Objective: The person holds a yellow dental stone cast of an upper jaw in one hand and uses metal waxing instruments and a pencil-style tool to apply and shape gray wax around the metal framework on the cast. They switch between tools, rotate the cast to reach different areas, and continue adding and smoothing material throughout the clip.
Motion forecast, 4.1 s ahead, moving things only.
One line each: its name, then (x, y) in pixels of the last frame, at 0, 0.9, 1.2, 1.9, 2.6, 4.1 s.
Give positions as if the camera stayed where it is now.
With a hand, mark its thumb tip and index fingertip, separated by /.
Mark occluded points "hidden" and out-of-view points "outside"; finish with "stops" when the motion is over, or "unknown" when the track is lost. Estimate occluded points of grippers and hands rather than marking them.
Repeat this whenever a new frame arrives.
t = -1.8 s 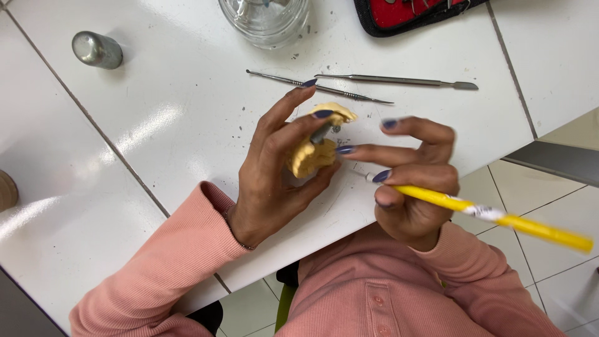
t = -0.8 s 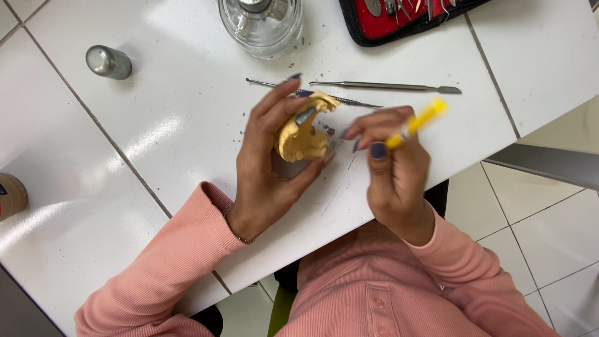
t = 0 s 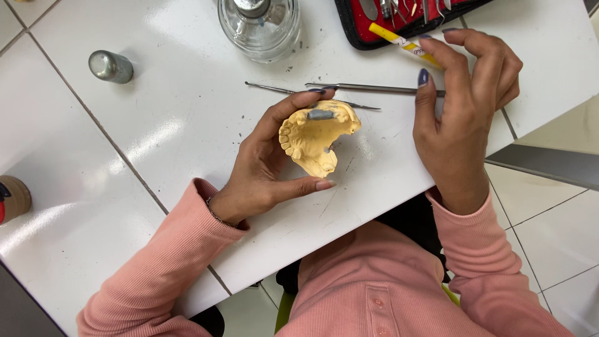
yellow dental stone cast: (315, 137) (311, 141) (292, 138) (289, 136) (303, 132) (305, 138)
yellow-handled craft knife: (421, 53) (435, 48) stops
metal wax spatula with flat blade: (379, 89) (382, 97) (383, 94) (404, 76) (420, 105) (436, 146)
left hand: (327, 189)/(311, 102) (330, 195)/(305, 114) (289, 188)/(295, 100) (292, 175)/(294, 102) (267, 112)/(316, 86) (318, 185)/(329, 109)
right hand: (431, 89)/(425, 57) (396, 98)/(408, 97) (390, 97)/(396, 92) (424, 113)/(412, 85) (426, 110)/(428, 99) (384, 151)/(403, 143)

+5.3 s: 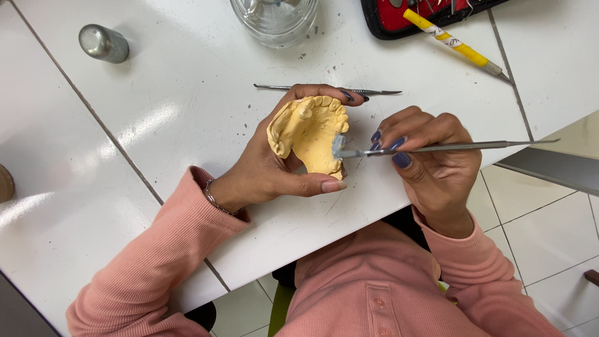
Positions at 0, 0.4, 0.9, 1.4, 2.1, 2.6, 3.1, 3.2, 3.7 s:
yellow dental stone cast: (311, 134) (312, 133) (313, 136) (318, 139) (320, 143) (320, 142) (319, 142) (319, 143) (308, 135)
metal wax spatula with flat blade: (447, 147) (446, 146) (453, 140) (444, 148) (435, 148) (436, 147) (436, 147) (434, 154) (443, 144)
left hand: (338, 191)/(339, 105) (336, 193)/(337, 104) (335, 189)/(339, 93) (330, 187)/(332, 98) (325, 192)/(340, 110) (327, 191)/(343, 110) (328, 191)/(345, 105) (327, 192)/(345, 105) (332, 187)/(334, 96)
right hand: (395, 154)/(408, 146) (395, 156)/(406, 150) (416, 148)/(430, 136) (407, 159)/(416, 149) (403, 162)/(411, 156) (404, 164)/(411, 157) (406, 163)/(413, 157) (403, 166)/(411, 160) (420, 151)/(427, 145)

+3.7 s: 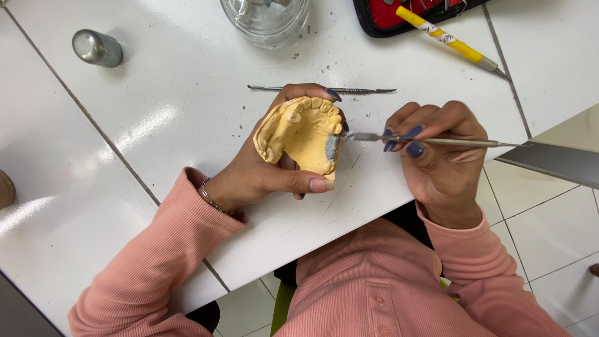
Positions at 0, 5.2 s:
yellow dental stone cast: (301, 135) (328, 165)
left hand: (326, 185)/(327, 95) (311, 146)/(341, 135)

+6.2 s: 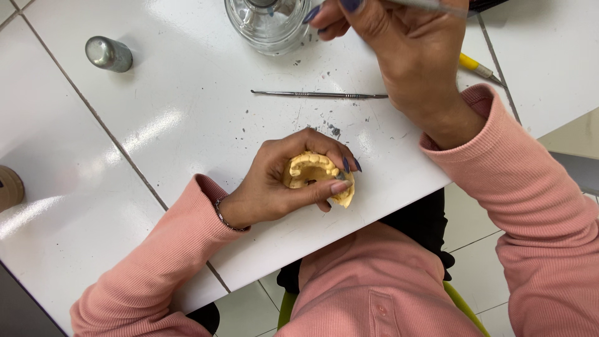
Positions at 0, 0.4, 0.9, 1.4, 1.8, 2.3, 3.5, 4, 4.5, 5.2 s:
yellow dental stone cast: (317, 174) (267, 144) (255, 140) (264, 129) (272, 126) (262, 131) (316, 181) (322, 174) (318, 168) (311, 169)
metal wax spatula with flat blade: (416, 4) (428, 59) (402, 113) (374, 132) (364, 135) (361, 124) (356, 115) (351, 116) (356, 120) (352, 104)
left hand: (339, 187)/(341, 164) (286, 142)/(279, 121) (268, 127)/(252, 115) (279, 120)/(266, 110) (286, 117)/(275, 104) (279, 123)/(263, 110) (328, 186)/(329, 151) (337, 191)/(345, 144) (326, 176)/(341, 119) (314, 176)/(332, 106)
right hand: outside (385, 115)/(370, 6) (396, 123)/(380, 102) (399, 145)/(378, 130) (384, 147)/(359, 131) (379, 134)/(364, 122) (382, 125)/(365, 112) (375, 125)/(360, 110) (366, 131)/(375, 104) (389, 114)/(380, 97)

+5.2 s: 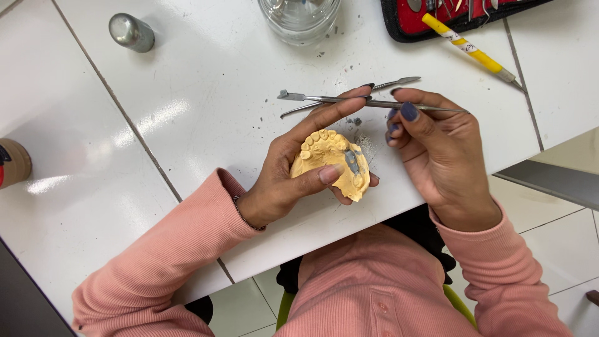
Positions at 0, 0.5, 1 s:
yellow dental stone cast: (332, 163) (338, 156) (333, 144)
metal wax spatula with flat blade: (373, 102) (434, 12) hidden
left hand: (337, 169)/(356, 102) (317, 146)/(350, 122) (301, 110)/(345, 102)
right hand: (410, 114)/(401, 97) (488, 24)/(463, 38) outside

